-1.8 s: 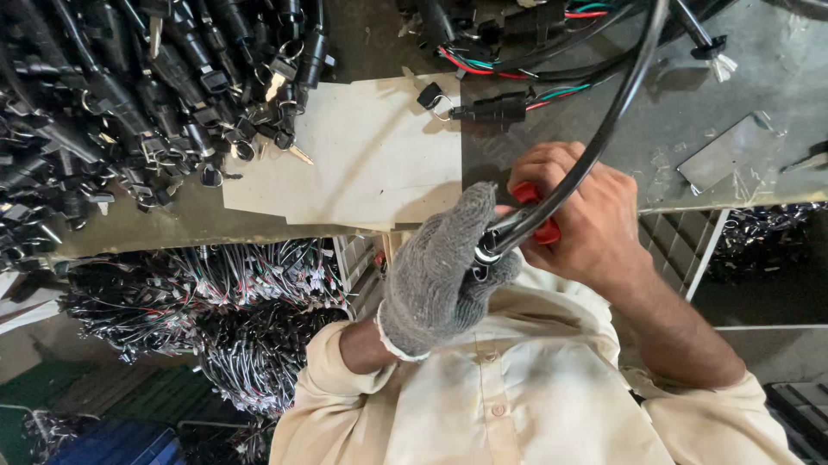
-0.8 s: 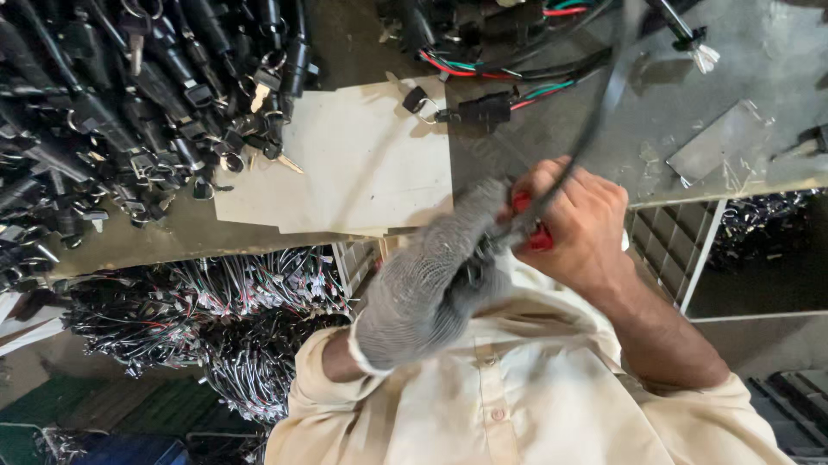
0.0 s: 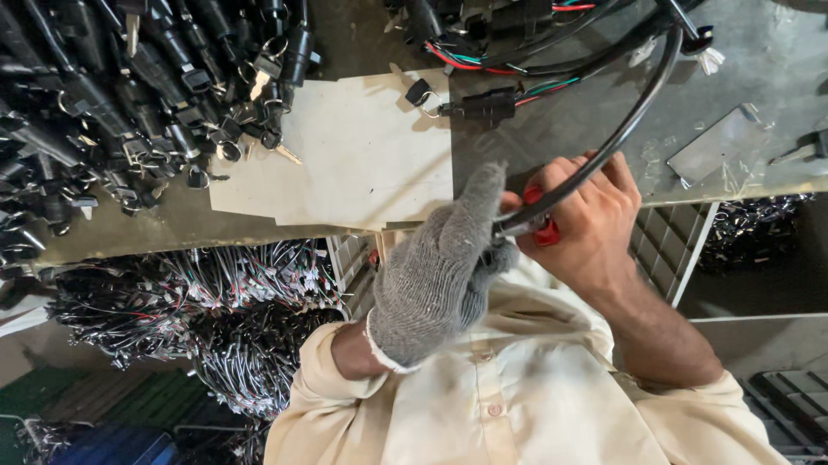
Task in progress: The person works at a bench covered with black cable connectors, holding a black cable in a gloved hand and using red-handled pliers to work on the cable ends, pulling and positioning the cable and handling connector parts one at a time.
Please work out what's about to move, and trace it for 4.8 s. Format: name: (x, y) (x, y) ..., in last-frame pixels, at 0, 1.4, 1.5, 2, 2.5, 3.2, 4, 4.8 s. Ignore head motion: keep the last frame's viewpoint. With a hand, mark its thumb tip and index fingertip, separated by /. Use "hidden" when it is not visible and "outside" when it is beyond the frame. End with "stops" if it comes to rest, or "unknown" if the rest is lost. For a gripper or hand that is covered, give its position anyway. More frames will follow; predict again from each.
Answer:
red-handled pliers: (537, 217) (560, 150) (563, 142) stops
black cable with key switch: hidden (527, 176) (545, 124) (408, 344) (365, 225) (503, 177) (371, 250) (372, 184)
left hand: (498, 256)/(493, 189) (485, 229)/(484, 178) (485, 270)/(495, 238) (450, 253)/(468, 222) (416, 256)/(434, 257) (499, 203)/(476, 184) (425, 244)/(430, 203) (478, 211)/(455, 151)
right hand: (500, 197)/(539, 194) (550, 157)/(540, 133) (560, 122)/(583, 100) (434, 405)/(400, 343) (490, 290)/(515, 222) (783, 156)/outside (500, 213)/(495, 170) (508, 199)/(498, 155)

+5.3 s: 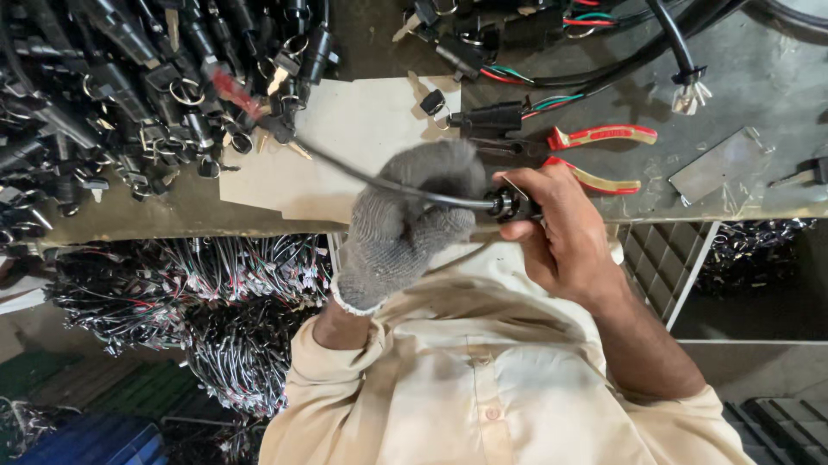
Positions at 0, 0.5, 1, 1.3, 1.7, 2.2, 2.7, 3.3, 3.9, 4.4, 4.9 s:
red-handled pliers: (567, 154) (567, 154) (567, 154) (567, 154) (567, 154) (567, 154) (641, 184) (534, 214) (540, 228) (526, 226) (525, 218)
black cable with key switch: (395, 187) (411, 158) (469, 121) (431, 144) (408, 248) (463, 99) (592, 133) (584, 163) (571, 136) (574, 132) (574, 124)
left hand: (470, 216)/(456, 159) (498, 226)/(490, 192) (509, 229)/(501, 182) (521, 244)/(534, 185) (497, 299)/(510, 262) (475, 202)/(492, 168) (486, 234)/(508, 209) (485, 285)/(475, 197) (485, 240)/(475, 183) (489, 269)/(487, 193) (482, 244)/(472, 189)
right hand: (503, 217)/(509, 175) (496, 224)/(506, 182) (525, 202)/(510, 207) (516, 227)/(490, 212) (503, 285)/(468, 251) (483, 262)/(529, 192) (549, 211)/(573, 187) (500, 208)/(529, 180) (523, 221)/(542, 196) (499, 222)/(520, 199) (505, 222)/(518, 182)

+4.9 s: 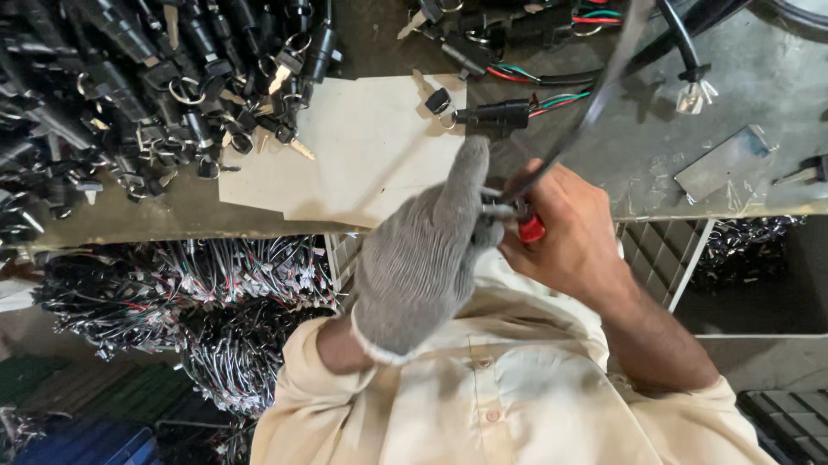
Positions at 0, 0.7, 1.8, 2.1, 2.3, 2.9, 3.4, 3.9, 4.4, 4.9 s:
red-handled pliers: (528, 217) (568, 147) stops
black cable with key switch: hidden hidden (444, 309) (442, 228) (540, 268) (605, 200) (407, 219) (381, 196) (385, 166) (392, 155)
left hand: (486, 244)/(477, 188) (381, 95)/(324, 16) (442, 208)/(441, 169) (465, 268)/(460, 213) (535, 326)/(531, 259) (508, 274)/(533, 270) (499, 223)/(492, 195) (503, 226)/(490, 203) (493, 219)/(476, 181) (489, 206)/(473, 167)

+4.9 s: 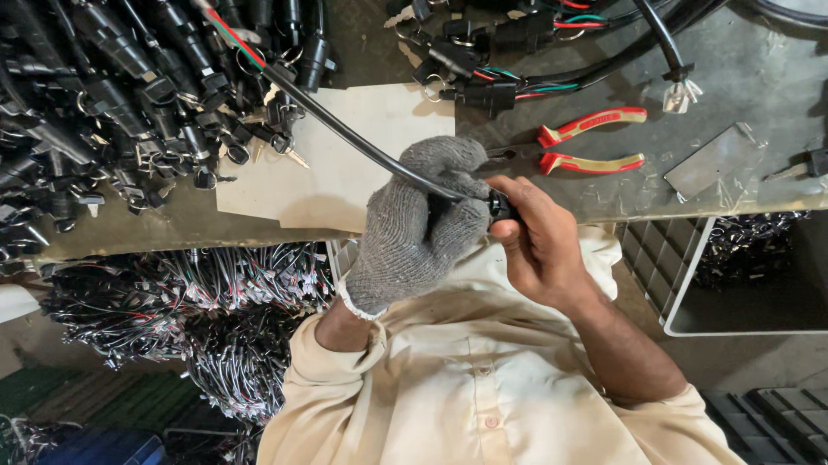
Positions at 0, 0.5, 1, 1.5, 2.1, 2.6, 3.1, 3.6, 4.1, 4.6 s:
red-handled pliers: (559, 147) (559, 147) (559, 147) (559, 147) (559, 147) (559, 147) (559, 147) (610, 157) (517, 207) (522, 218)
black cable with key switch: (386, 160) (401, 149) (405, 138) (357, 199) (402, 150) (394, 179) (464, 113) (496, 125) (586, 167) (576, 163)
left hand: (482, 209)/(466, 170) (472, 203)/(429, 146) (467, 195)/(439, 143) (469, 202)/(447, 181) (480, 218)/(466, 172) (493, 264)/(507, 222) (496, 220)/(499, 174) (482, 230)/(494, 201) (461, 252)/(463, 197) (468, 272)/(453, 180)
right hand: (490, 223)/(490, 182) (482, 212)/(489, 171) (481, 211)/(485, 166) (481, 203)/(479, 162) (493, 204)/(481, 194) (490, 251)/(467, 236) (504, 238)/(526, 167) (552, 188)/(577, 145) (498, 204)/(513, 165) (475, 208)/(529, 198)

